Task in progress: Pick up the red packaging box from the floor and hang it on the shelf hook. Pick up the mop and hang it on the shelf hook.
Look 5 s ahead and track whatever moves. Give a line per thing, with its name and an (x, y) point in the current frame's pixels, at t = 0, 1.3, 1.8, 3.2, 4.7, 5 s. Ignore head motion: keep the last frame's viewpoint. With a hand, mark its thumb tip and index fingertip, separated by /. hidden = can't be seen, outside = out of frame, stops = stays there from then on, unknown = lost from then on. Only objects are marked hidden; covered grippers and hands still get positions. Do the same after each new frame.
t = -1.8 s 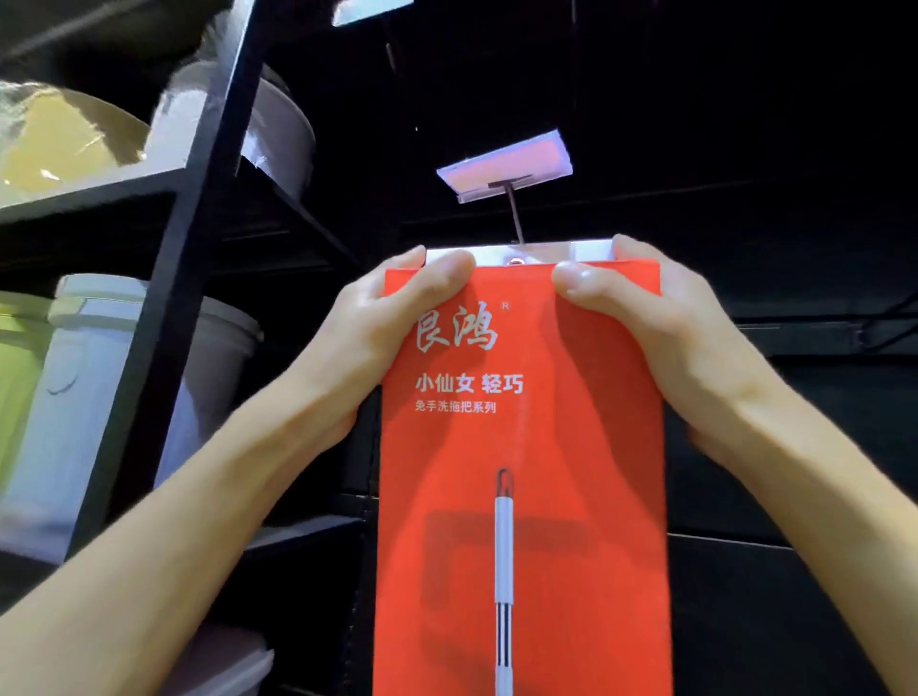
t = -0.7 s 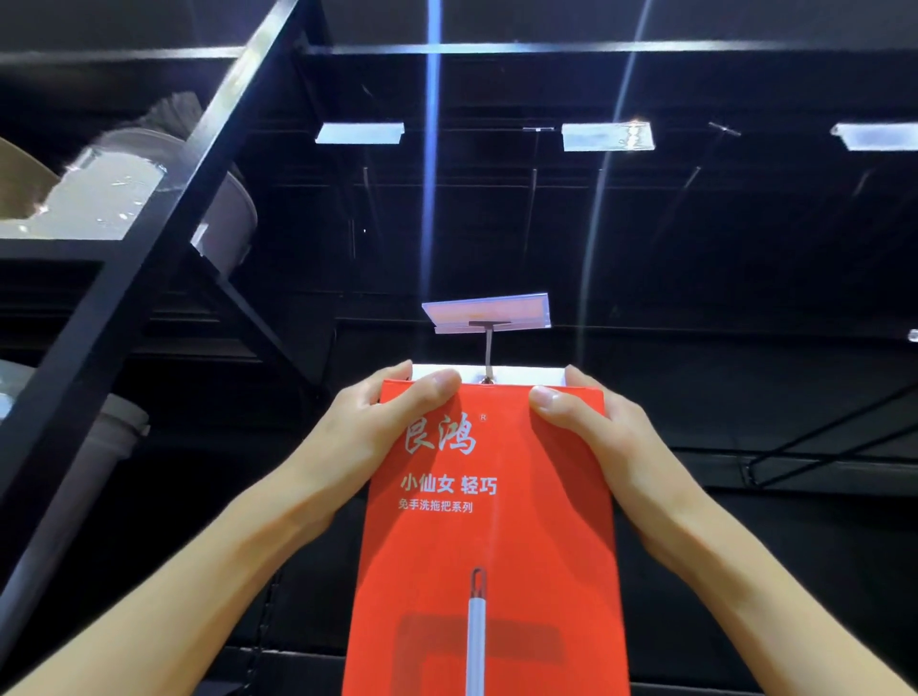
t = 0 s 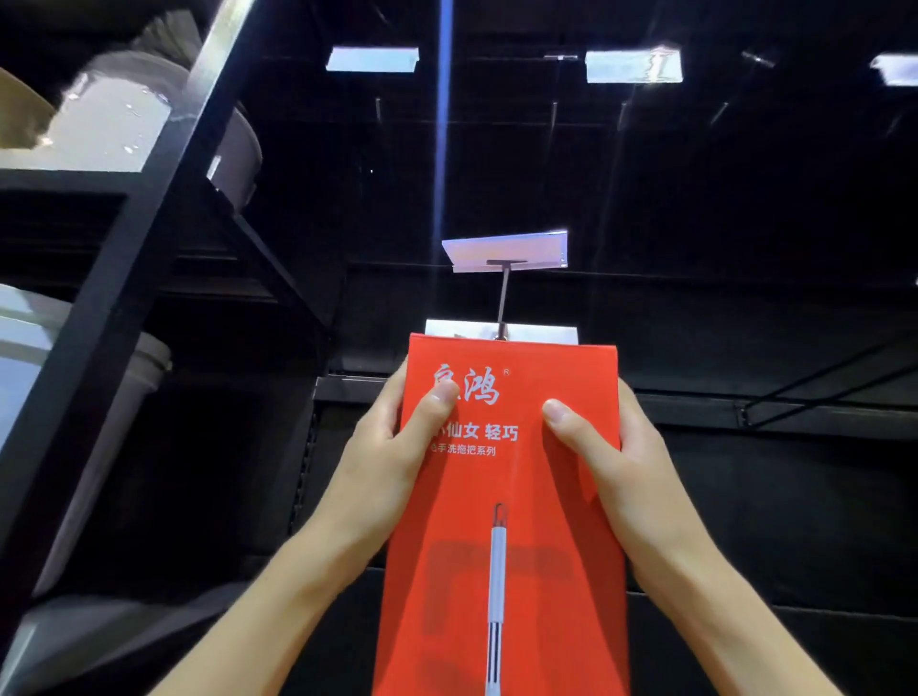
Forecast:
red packaging box: (505, 574) outside outside hidden hidden hidden
left hand: (455, 380)/(463, 364) (420, 494)/(438, 476) outside unknown
right hand: (539, 399)/(549, 368) (539, 509)/(556, 473) outside unknown

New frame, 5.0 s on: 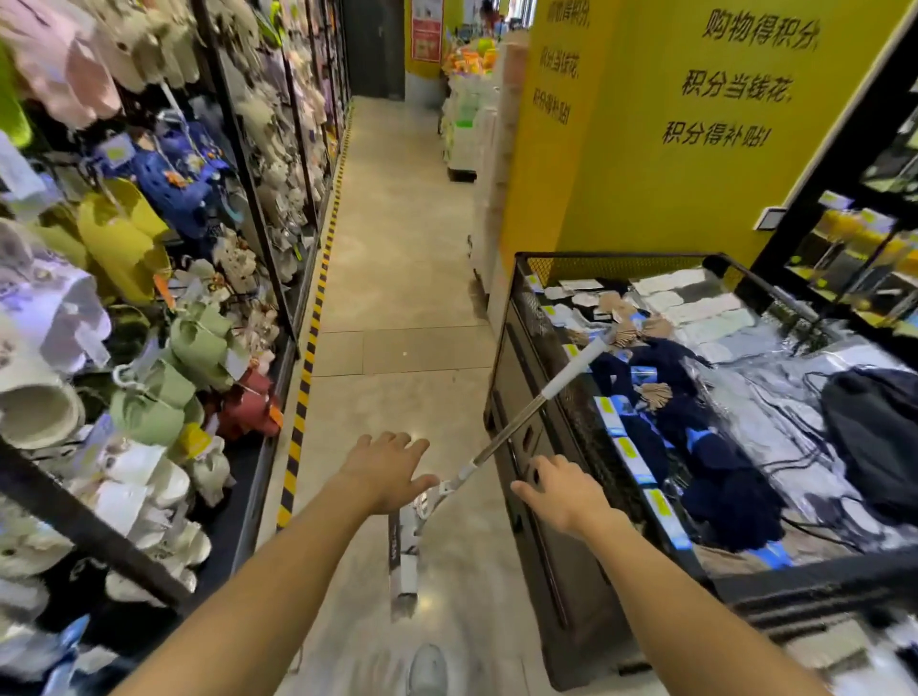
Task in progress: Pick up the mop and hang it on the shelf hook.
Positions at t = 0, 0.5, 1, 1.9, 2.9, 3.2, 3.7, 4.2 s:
white sponge mop with metal pole: (485, 453) (485, 453) (485, 453) (505, 455) (480, 445) (494, 439) (530, 433) (582, 490)
left hand: (436, 473)/(423, 437) (472, 371)/(467, 354) (544, 362)/(566, 348) (587, 356)/(618, 330) (546, 331)/(569, 287) (555, 307)/(571, 252) (608, 238)/(654, 155) (779, 210)/(890, 19)
right hand: (514, 482)/(534, 464) (514, 408)/(527, 417) (541, 405)/(563, 422) (545, 391)/(570, 398) (523, 357)/(542, 346) (532, 345)/(558, 339) (576, 295)/(613, 275) (676, 302)/(713, 240)

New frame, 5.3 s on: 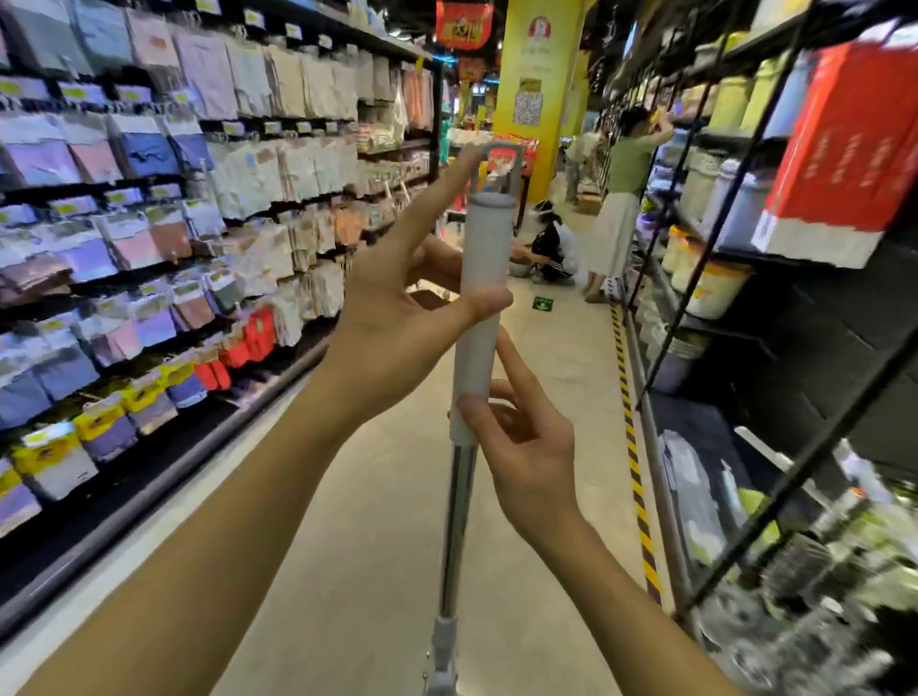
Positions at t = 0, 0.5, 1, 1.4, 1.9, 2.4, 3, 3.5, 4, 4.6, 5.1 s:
white sponge mop with metal pole: (452, 574) (513, 428) (575, 352) (611, 310) (654, 281) (714, 250) (785, 215) (833, 189) (864, 164) (887, 166) (906, 183)
left hand: (500, 289)/(461, 146) (580, 229)/(564, 148) (644, 194)/(635, 138) (669, 176)/(667, 129) (718, 161)/(719, 121) (768, 139)/(778, 106) (831, 108)/(844, 76) (874, 80)/(887, 44) (911, 40)/outside outside outside
right hand: (464, 393)/(503, 323) (546, 287)/(577, 249) (612, 234)/(637, 210) (641, 208)/(666, 189) (689, 198)/(708, 174) (744, 181)/(761, 155) (802, 148)/(820, 126) (845, 124)/(867, 99) (877, 89)/(903, 61) outside outside

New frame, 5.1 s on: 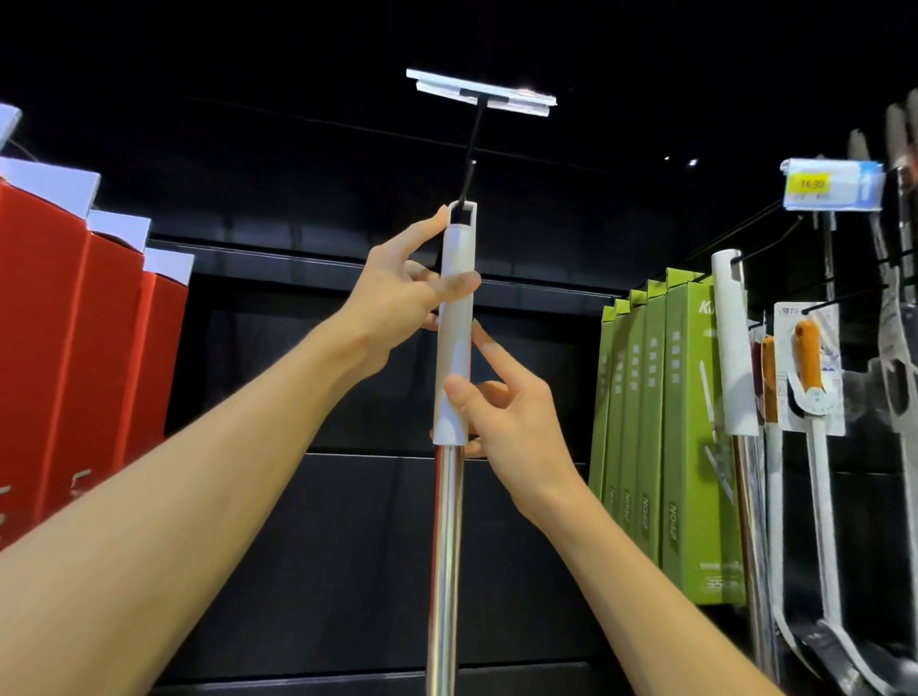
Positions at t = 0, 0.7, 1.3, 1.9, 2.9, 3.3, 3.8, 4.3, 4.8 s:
white sponge mop with metal pole: (443, 624) (425, 673) (407, 619) (418, 584) (410, 631) (410, 631) (410, 631) (410, 631) hidden
left hand: (475, 278)/(445, 207) (449, 368)/(430, 294) (431, 376)/(419, 314) (433, 384)/(421, 319) (409, 440)/(407, 390) outside/(338, 657) outside unknown
right hand: (447, 376)/(473, 313) (434, 445)/(464, 372) (414, 436)/(444, 376) (419, 435)/(440, 386) (432, 482)/(449, 440) outside/(452, 647) outside unknown

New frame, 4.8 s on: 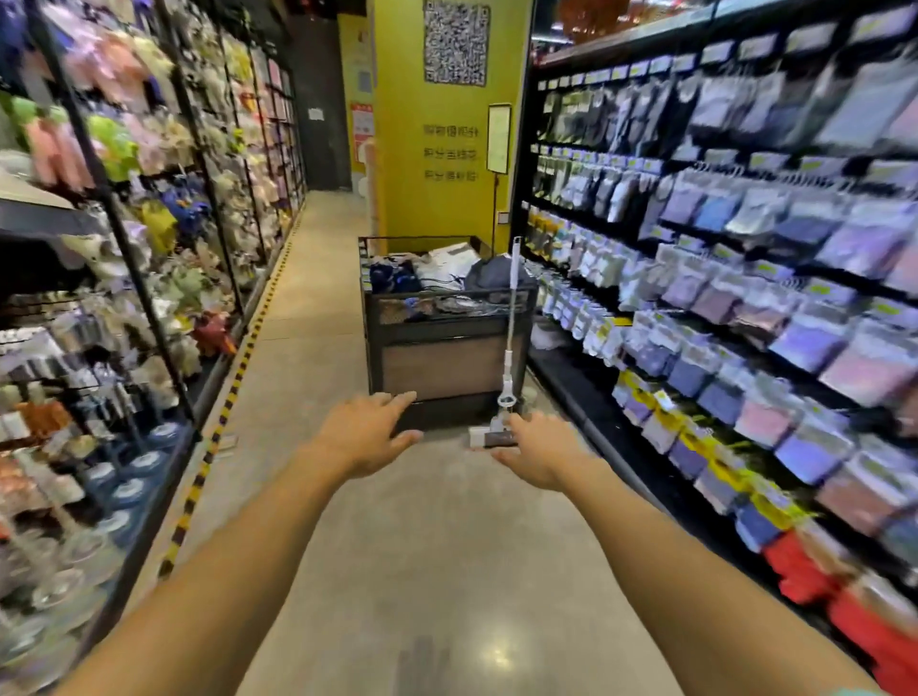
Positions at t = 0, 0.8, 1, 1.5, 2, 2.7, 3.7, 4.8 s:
white sponge mop with metal pole: (511, 342) (511, 342) (511, 342) (511, 342) (511, 342) (507, 341) (498, 344) (440, 331)
left hand: (423, 428)/(414, 386) (502, 357)/(496, 338) (500, 332)/(496, 316) (503, 305)/(497, 295) (512, 276)/(507, 270) (519, 251)/(511, 235) (516, 244)/(510, 227) (462, 164)/(450, 134)
right hand: (492, 449)/(510, 428) (561, 367)/(572, 360) (556, 347)/(569, 342) (542, 312)/(551, 309) (537, 289)/(542, 287) (522, 274)/(522, 273) (515, 268)/(511, 269) (462, 222)/(453, 200)

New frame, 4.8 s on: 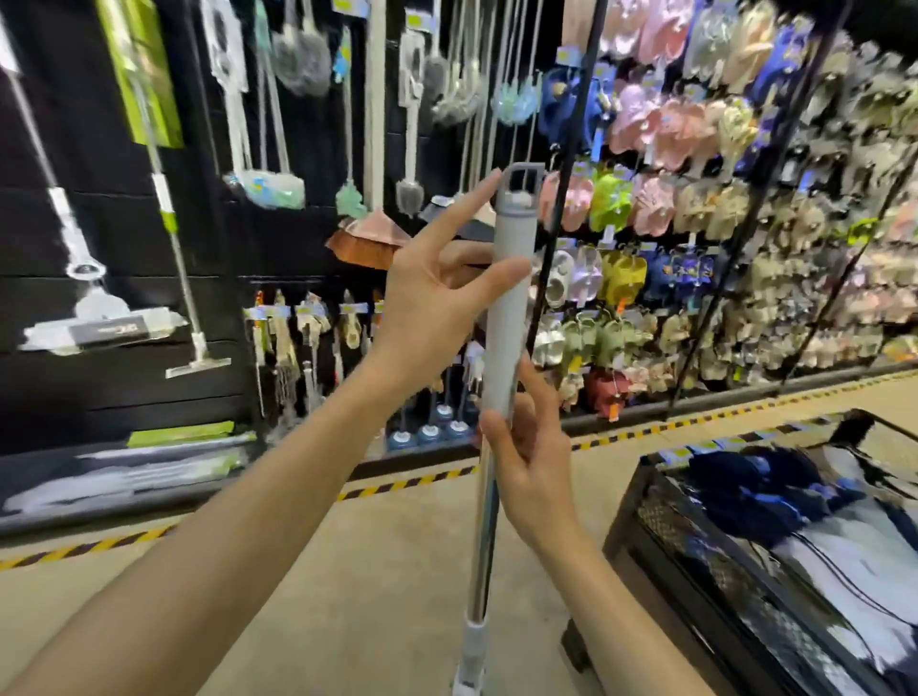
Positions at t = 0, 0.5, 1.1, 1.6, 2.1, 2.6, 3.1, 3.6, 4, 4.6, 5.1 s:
white sponge mop with metal pole: (480, 574) (220, 515) (88, 414) (14, 347) outside outside outside outside (18, 132) (27, 142) (36, 147)
left hand: (515, 268)/(481, 175) (100, 193)/(31, 85) outside outside outside outside outside outside outside outside outside
right hand: (485, 409)/(512, 352) (128, 315)/(110, 251) outside outside outside outside outside outside outside outside outside

